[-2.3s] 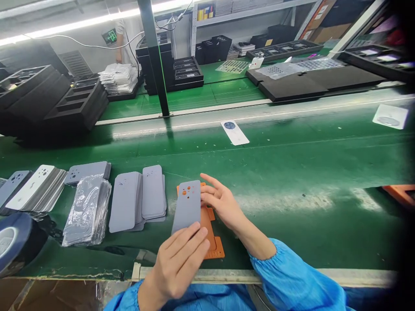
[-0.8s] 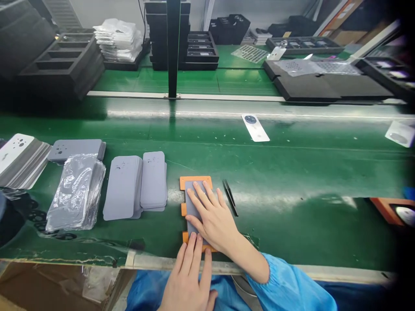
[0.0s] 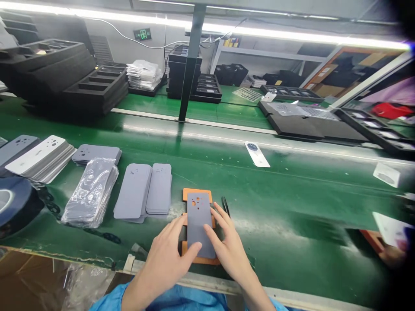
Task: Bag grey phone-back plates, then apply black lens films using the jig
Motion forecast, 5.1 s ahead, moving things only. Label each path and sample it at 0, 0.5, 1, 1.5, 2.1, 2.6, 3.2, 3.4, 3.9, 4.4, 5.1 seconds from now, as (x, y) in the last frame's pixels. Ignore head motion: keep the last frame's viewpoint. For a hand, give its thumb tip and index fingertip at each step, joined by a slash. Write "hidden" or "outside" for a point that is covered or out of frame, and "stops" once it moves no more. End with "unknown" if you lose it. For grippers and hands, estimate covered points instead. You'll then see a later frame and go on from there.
grey and white phone-back plate: (200, 225) (180, 220) (191, 156) (192, 145) (222, 147) stops
round black lens film: hidden hidden hidden hidden hidden (101, 274) (95, 255) (144, 242) (196, 200) (199, 199) (200, 201)
left hand: (193, 242)/(188, 216) (173, 219)/(161, 200) (108, 250)/(115, 245) unknown
right hand: (206, 225)/(207, 207) (194, 235)/(192, 215) (198, 166)/(198, 160) (199, 148)/(200, 148) (146, 256)/(128, 248) (119, 279)/(115, 266) (139, 271)/(134, 256) (160, 262)/(156, 238) (204, 197)/(199, 195) (206, 199)/(200, 198) (206, 200)/(199, 197)

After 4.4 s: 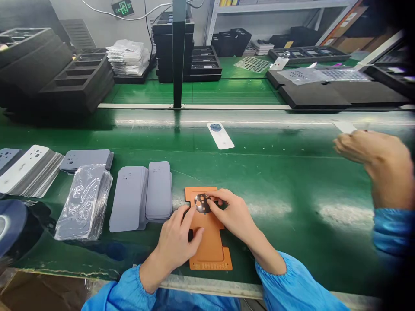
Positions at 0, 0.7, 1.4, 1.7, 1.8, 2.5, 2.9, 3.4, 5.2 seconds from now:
grey and white phone-back plate: (159, 189) (159, 189) (159, 189) (158, 191) (160, 190) (204, 228) (205, 229) (202, 223) (188, 172)
round black lens film: (202, 203) (203, 205) (195, 211) (190, 214) (190, 214) hidden hidden hidden (183, 151)
left hand: (198, 227)/(196, 207) (199, 227)/(198, 206) (191, 229)/(194, 229) (182, 250)/(184, 257) (170, 274)/(176, 278) (199, 287)/(200, 256) (200, 278)/(203, 255) (198, 274)/(204, 255) unknown
right hand: (211, 200)/(204, 198) (211, 200)/(203, 197) (184, 193)/(185, 186) (163, 187)/(168, 168) (167, 184)/(168, 168) (215, 224)/(212, 189) (209, 222)/(207, 194) (196, 231)/(192, 204) (202, 177)/(201, 166)

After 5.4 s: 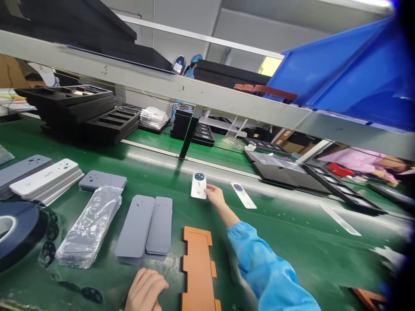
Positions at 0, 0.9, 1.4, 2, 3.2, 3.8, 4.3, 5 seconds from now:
grey and white phone-back plate: (199, 185) (234, 196) stops
round black lens film: (200, 176) (229, 189) stops
round black lens film: hidden hidden (129, 290) (126, 275) (206, 240) stops
left hand: (152, 287)/(167, 293) outside outside (117, 285)/(120, 293) (193, 269)/(193, 248) stops
right hand: (203, 187)/(203, 186) (145, 296)/(146, 308) (142, 294)/(134, 299) (146, 272)/(140, 271) (203, 233)/(198, 236) (205, 235)/(200, 236) (204, 237)/(199, 236) (206, 237)/(204, 234)

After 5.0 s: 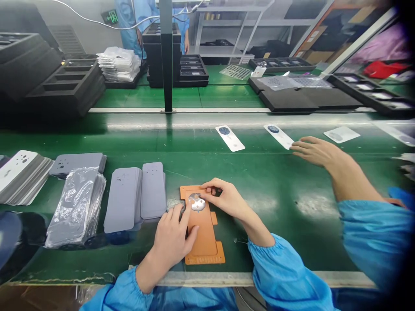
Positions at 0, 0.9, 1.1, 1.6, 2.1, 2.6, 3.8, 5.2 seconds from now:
grey and white phone-back plate: (153, 189) (153, 189) (153, 189) (163, 183) (199, 203) (200, 224) (197, 225) (182, 141)
round black lens film: (197, 202) (186, 206) (183, 206) (183, 206) (183, 206) hidden hidden (181, 130)
left hand: (194, 225)/(191, 204) (190, 227)/(191, 209) (189, 228)/(190, 214) (190, 228)/(189, 211) (180, 224)/(185, 213) (194, 248)/(185, 215) (189, 242)/(185, 216) unknown
right hand: (202, 193)/(201, 190) (205, 199)/(198, 192) (192, 190)/(189, 185) (163, 178)/(163, 164) (205, 199)/(205, 164) (210, 219)/(201, 192) (205, 222)/(205, 205) (188, 143)/(190, 142)

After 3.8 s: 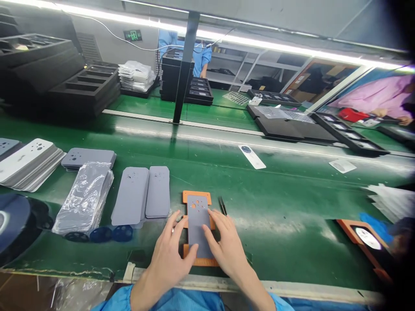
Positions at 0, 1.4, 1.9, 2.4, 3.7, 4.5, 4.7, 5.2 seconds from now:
grey and white phone-back plate: (199, 226) (190, 149) (190, 146) (213, 153) stops
round black lens film: hidden (189, 140) (188, 138) (209, 145) stops
round black lens film: hidden hidden hidden hidden hidden hidden (134, 261) (138, 252)
dark blue roll of lens film tape: (9, 226) (9, 226) (9, 226) (9, 226) (9, 226) outside outside outside
right hand: (205, 226)/(206, 210) (193, 152)/(195, 152) (192, 154)/(192, 156) unknown

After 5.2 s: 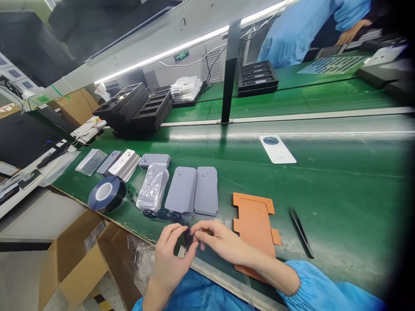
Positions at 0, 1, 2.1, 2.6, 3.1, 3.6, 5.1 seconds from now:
round black lens film: (188, 237) (232, 217) (260, 208) (258, 210) (256, 212) (254, 217) (256, 212)
left hand: (191, 241)/(190, 230) (205, 246)/(210, 235) (190, 259)/(188, 267) (165, 255)/(163, 255) (122, 246)/(118, 255) (244, 221)/(247, 228) (249, 225)/(251, 208)
right hand: (195, 234)/(189, 240) (236, 215)/(229, 209) (266, 205)/(267, 206) unknown

